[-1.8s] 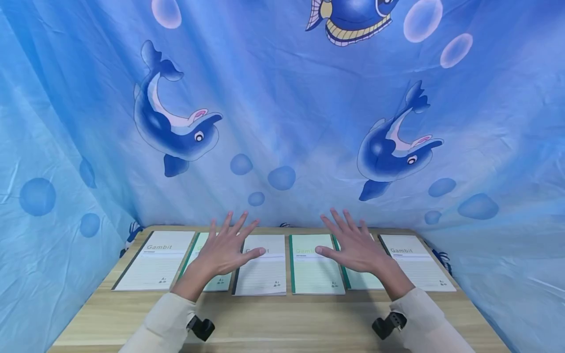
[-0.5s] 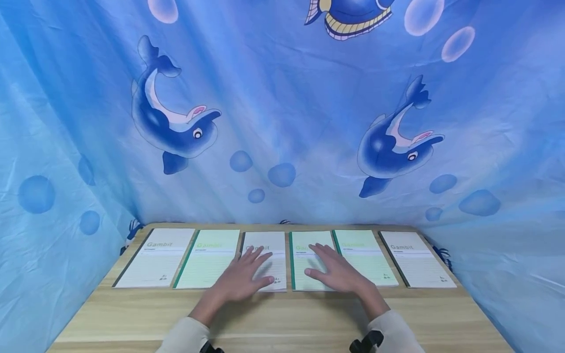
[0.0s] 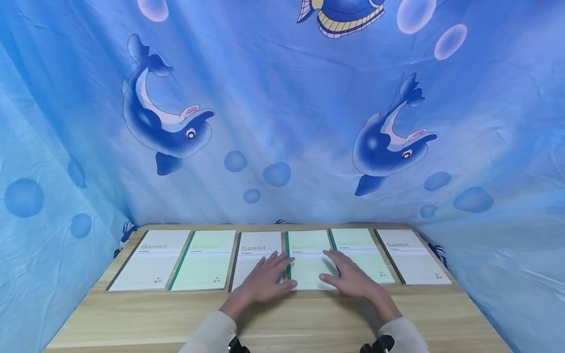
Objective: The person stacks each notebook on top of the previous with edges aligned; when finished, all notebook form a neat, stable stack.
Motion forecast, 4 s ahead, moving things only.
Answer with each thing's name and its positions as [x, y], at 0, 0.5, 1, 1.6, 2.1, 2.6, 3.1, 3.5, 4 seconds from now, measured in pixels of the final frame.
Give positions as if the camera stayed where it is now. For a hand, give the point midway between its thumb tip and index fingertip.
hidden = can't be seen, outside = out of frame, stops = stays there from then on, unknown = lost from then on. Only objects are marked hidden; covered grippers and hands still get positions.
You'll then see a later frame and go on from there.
green notebook: [312, 260] [312, 260] [313, 265] [313, 270] [314, 276] stops
left hand: [290, 272] [290, 276] [292, 279] [295, 280] [296, 289] [289, 289] [283, 296] [284, 300] [286, 299]
right hand: [318, 264] [324, 275] [323, 278] [321, 280] [319, 288] [331, 289] [340, 296] stops

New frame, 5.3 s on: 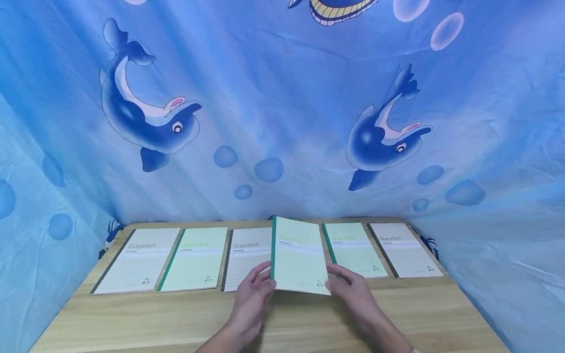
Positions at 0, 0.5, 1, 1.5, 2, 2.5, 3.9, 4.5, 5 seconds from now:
green notebook: [299, 255] [269, 252] [257, 255] [251, 257] stops
left hand: [266, 275] [235, 273] [223, 275] [221, 280] [220, 286] stops
right hand: [321, 276] [291, 266] [276, 267] [271, 272] [270, 274] [268, 283] stops

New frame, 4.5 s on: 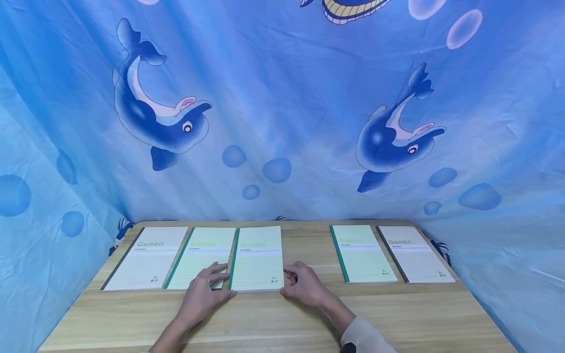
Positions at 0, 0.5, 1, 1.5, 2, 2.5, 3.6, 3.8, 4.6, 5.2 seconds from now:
left hand: [227, 286] [227, 286] [228, 285] [227, 286] [230, 282] [255, 286] [202, 270] [188, 268] [180, 282] [179, 283]
right hand: [275, 283] [276, 283] [276, 282] [276, 283] [278, 283] [288, 283] [235, 277] [223, 276] [205, 288] [207, 291]

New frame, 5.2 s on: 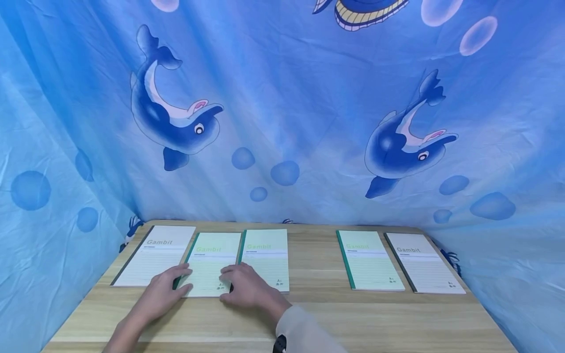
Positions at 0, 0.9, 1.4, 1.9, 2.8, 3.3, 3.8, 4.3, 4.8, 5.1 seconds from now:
green notebook: [208, 264] [205, 273] [205, 276] [205, 276] [200, 281] [196, 269] [231, 261] [258, 262] [262, 261] [263, 260]
left hand: [185, 282] [183, 292] [168, 296] [167, 299] [161, 297] [156, 288] [196, 281] [223, 279] [230, 278] [231, 277]
right hand: [212, 292] [209, 297] [218, 301] [224, 311] [222, 315] [216, 299] [251, 285] [274, 284] [277, 284] [278, 283]

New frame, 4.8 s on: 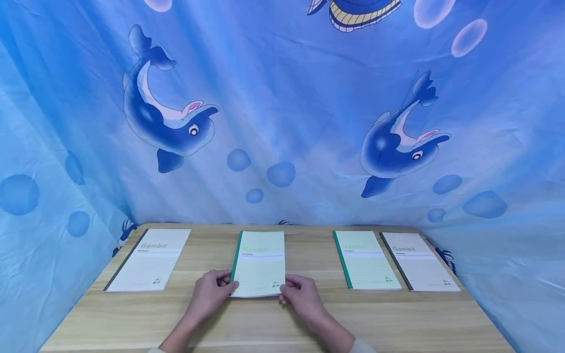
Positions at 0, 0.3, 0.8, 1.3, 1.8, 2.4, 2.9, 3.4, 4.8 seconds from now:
left hand: [226, 281] [228, 279] [230, 284] [229, 286] [229, 286] [229, 287] [229, 288] [229, 287] [320, 272]
right hand: [274, 286] [276, 284] [277, 289] [277, 289] [277, 290] [276, 291] [276, 291] [276, 290] [374, 270]

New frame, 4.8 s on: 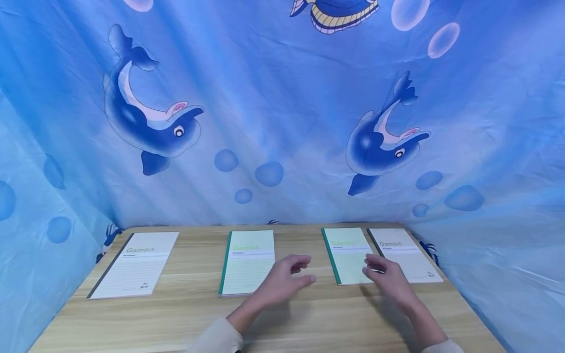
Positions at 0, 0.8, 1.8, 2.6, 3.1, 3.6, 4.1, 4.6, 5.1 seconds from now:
green notebook: [351, 255] [353, 255] [349, 255] [344, 252] [321, 247] [292, 248] [259, 256] [249, 262] [250, 260]
left hand: [308, 269] [331, 264] [329, 263] [324, 260] [295, 257] [262, 260] [226, 270] [217, 274] [217, 272]
right hand: [362, 265] [378, 264] [372, 267] [363, 265] [343, 259] [313, 257] [280, 266] [268, 270] [268, 269]

